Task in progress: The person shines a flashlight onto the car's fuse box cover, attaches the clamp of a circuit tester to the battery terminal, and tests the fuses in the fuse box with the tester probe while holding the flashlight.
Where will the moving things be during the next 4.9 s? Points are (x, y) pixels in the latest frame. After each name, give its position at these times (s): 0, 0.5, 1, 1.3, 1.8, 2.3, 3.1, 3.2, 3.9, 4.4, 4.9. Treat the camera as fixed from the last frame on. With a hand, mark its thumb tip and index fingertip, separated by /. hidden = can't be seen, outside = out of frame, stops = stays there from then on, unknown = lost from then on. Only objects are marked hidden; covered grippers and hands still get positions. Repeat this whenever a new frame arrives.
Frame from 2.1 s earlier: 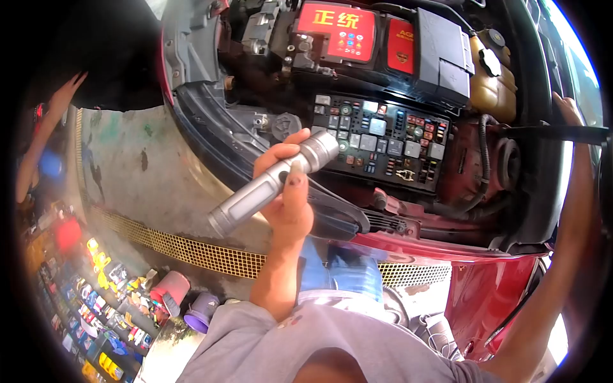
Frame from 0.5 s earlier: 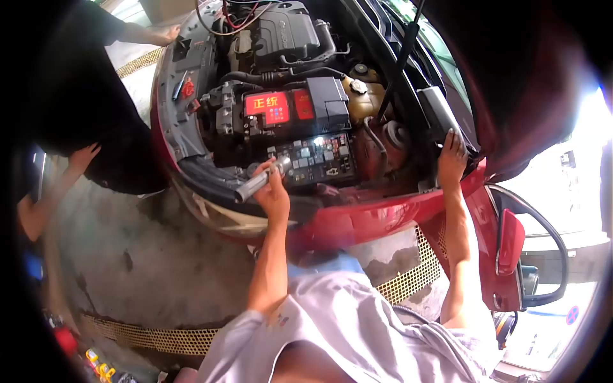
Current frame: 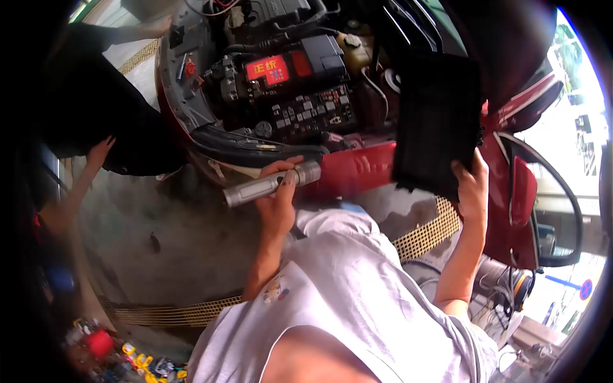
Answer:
silver flashlight: (272, 184) (243, 214) (247, 223) (238, 196) (245, 178) (237, 160) (177, 149) (166, 169) (178, 174) (163, 161) (164, 156)
black fuse box cover: (438, 124) (379, 196) (373, 183) (372, 167) (376, 143) (328, 130) (300, 141) (301, 140) (301, 137) (295, 132) (290, 127)
left hand: (290, 177)/(288, 164) (267, 242)/(271, 179) (282, 250)/(276, 177) (258, 200)/(264, 159) (239, 172)/(270, 157) (256, 159)/(268, 142) (192, 135)/(199, 112) (178, 155)/(190, 122) (201, 164)/(197, 124) (190, 171)/(186, 116) (185, 180)/(187, 114)
right hand: (455, 157)/(457, 139) (421, 199)/(416, 182) (426, 176)/(428, 151) (421, 168)/(421, 145) (367, 175)/(379, 162) (301, 202)/(308, 184) (370, 177)/(356, 155) (367, 180)/(353, 157) (364, 187)/(364, 150) (362, 182)/(360, 145) (356, 176)/(354, 139)

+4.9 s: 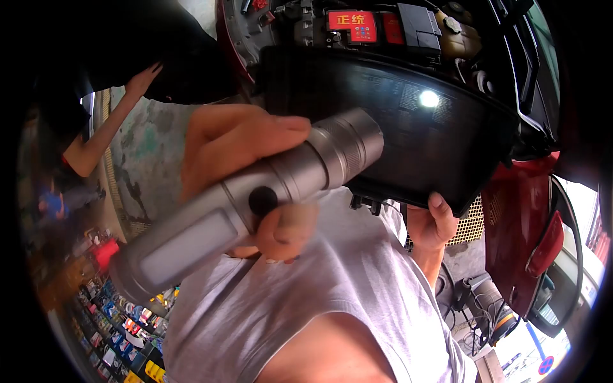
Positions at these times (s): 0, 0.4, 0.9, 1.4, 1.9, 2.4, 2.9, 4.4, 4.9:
silver flashlight: (251, 201) (267, 219) (259, 216) (255, 214) (250, 211) (188, 185) (176, 199) (184, 255) (189, 253)
black fuse box cover: (391, 126) (389, 125) (387, 123) (385, 120) (389, 119) (384, 111) (389, 101) (391, 120) (393, 119)
left hand: (295, 261)/(284, 117) (319, 287)/(310, 135) (316, 285)/(301, 134) (318, 276)/(304, 139) (323, 265)/(304, 145) (239, 178)/(223, 116) (215, 143)/(213, 127) (239, 227)/(198, 184) (234, 266)/(207, 181)
right hand: (436, 202)/(446, 159) (435, 199)/(442, 158) (435, 196)/(441, 156) (433, 192)/(441, 153) (435, 189)/(444, 148) (445, 184)/(443, 150) (447, 181)/(444, 148) (437, 204)/(435, 173) (434, 205)/(433, 175)

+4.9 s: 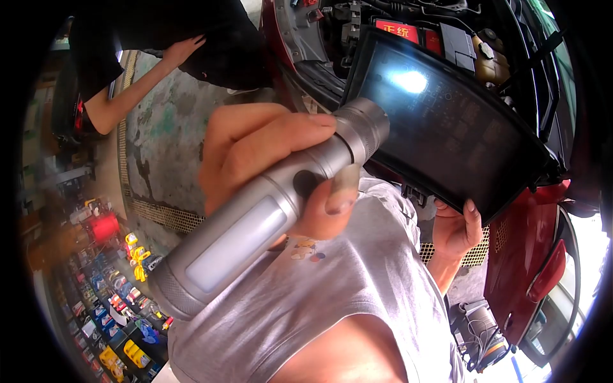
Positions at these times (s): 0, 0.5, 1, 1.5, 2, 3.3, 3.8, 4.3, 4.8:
silver flashlight: (276, 201) (288, 189) (343, 135) (368, 184) (333, 127) (243, 62) (301, 35) (279, 38) (290, 46)
black fuse box cover: (444, 123) (449, 133) (525, 168) (549, 116) stops
circuit tester probe with red wire and clamp: outside outside outside outside outside outside (311, 37) (292, 63) (310, 64)
left hand: (355, 213)/(312, 125) (342, 179)/(316, 121) (373, 135)/(370, 119) (389, 184)/(390, 181) (353, 126)/(352, 122) (255, 57)/(255, 60) (310, 31)/(317, 40) (298, 35)/(301, 37) (310, 37)/(316, 36)
right hand: (472, 206)/(473, 179) (471, 203)/(467, 178) (516, 204)/(518, 196) (545, 139)/(542, 129) (558, 147)/(550, 139) outside (303, 36)/(313, 22) (378, 40)/(367, 38) (423, 74)/(402, 74)

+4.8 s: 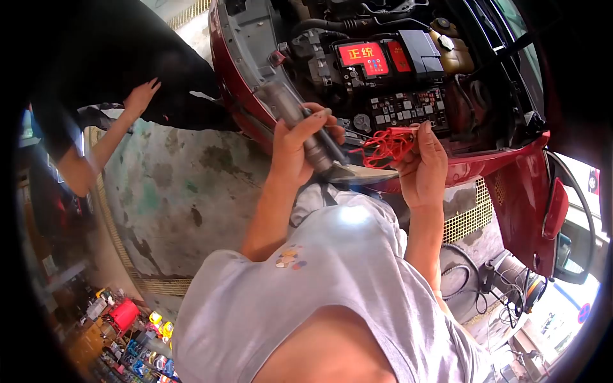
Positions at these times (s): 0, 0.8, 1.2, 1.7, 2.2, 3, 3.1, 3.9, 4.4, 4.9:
silver flashlight: (299, 127) (348, 134) (290, 114) (236, 136) (184, 133) (319, 129) (344, 135) (344, 165) (359, 166) (342, 139)
circuit tester probe with red wire and clamp: (328, 144) (352, 173) (309, 152) (255, 143) (204, 136) (339, 163) (358, 173) (359, 187) (373, 189) (363, 157)
left hand: (319, 115)/(320, 108) (371, 163)/(369, 147) (317, 131)/(315, 117) (242, 119)/(242, 112) (189, 115)/(191, 114) (349, 135)/(344, 125) (374, 158)/(368, 143) (375, 168)/(367, 162) (382, 164)/(373, 165) (359, 134)/(356, 134)
right hand: (430, 126)/(411, 129) (480, 118)/(455, 113) (542, 146)/(531, 134) (561, 227)/(559, 216) (546, 299)/(551, 286) (494, 220)/(492, 207) (426, 196)/(430, 182) (385, 195)/(377, 186) (426, 177)/(418, 180) (399, 138)/(399, 138)

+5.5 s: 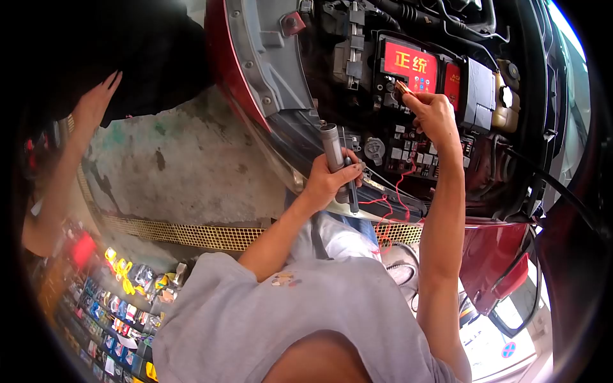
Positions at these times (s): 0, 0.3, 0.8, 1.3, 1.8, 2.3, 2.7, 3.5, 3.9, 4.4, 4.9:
silver flashlight: (334, 159) (337, 160) (339, 160) (338, 161) (337, 163) (337, 163) (338, 163) (334, 167) (326, 200) (381, 268) (388, 298)
circuit tester probe with red wire and clamp: (351, 186) (352, 185) (355, 184) (355, 186) (354, 187) (354, 186) (354, 187) (353, 188) (347, 225) (397, 278) (413, 304)
left hand: (359, 167)/(357, 163) (362, 169)/(359, 166) (362, 171)/(359, 168) (362, 172)/(359, 168) (360, 172)/(357, 167) (360, 171)/(357, 166) (362, 174)/(359, 169) (357, 174)/(355, 170) (353, 205)/(353, 200) (402, 265)/(400, 262) (408, 295)/(406, 288)
right hand: (406, 97)/(409, 103) (405, 91)/(407, 97) (411, 94)/(410, 88) (388, 96)/(402, 94) (393, 89)/(404, 90) (406, 99)/(406, 87) (405, 96)/(405, 91) (391, 97)/(399, 86) (363, 231)/(370, 212) (398, 284)/(404, 268) (425, 308)/(419, 290)

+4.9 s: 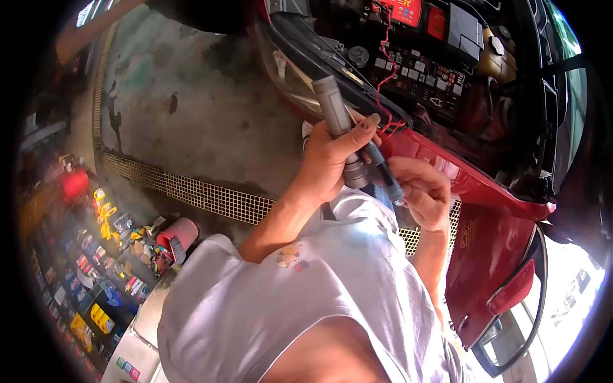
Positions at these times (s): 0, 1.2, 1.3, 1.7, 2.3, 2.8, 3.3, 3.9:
silver flashlight: (340, 131) (307, 98) (354, 103) (372, 123) (316, 36) (346, 10) (329, 29) (334, 34)
circuit tester probe with red wire and clamp: (383, 172) (420, 204) (410, 212) (469, 197) (444, 76) (500, 83) (412, 75) (407, 80)
left hand: (368, 119)/(370, 130) (328, 121)/(331, 114) (366, 115)/(380, 94) (366, 132)/(379, 126) (331, 50)/(339, 41) outside (328, 15)/(342, 23) (332, 9)/(337, 11)
right hand: (404, 193)/(393, 159) (410, 207)/(407, 196) (424, 216)/(418, 205) (472, 158)/(474, 140) (466, 68)/(427, 71) (519, 80)/(507, 67) (392, 72)/(393, 73) (388, 78)/(387, 76)

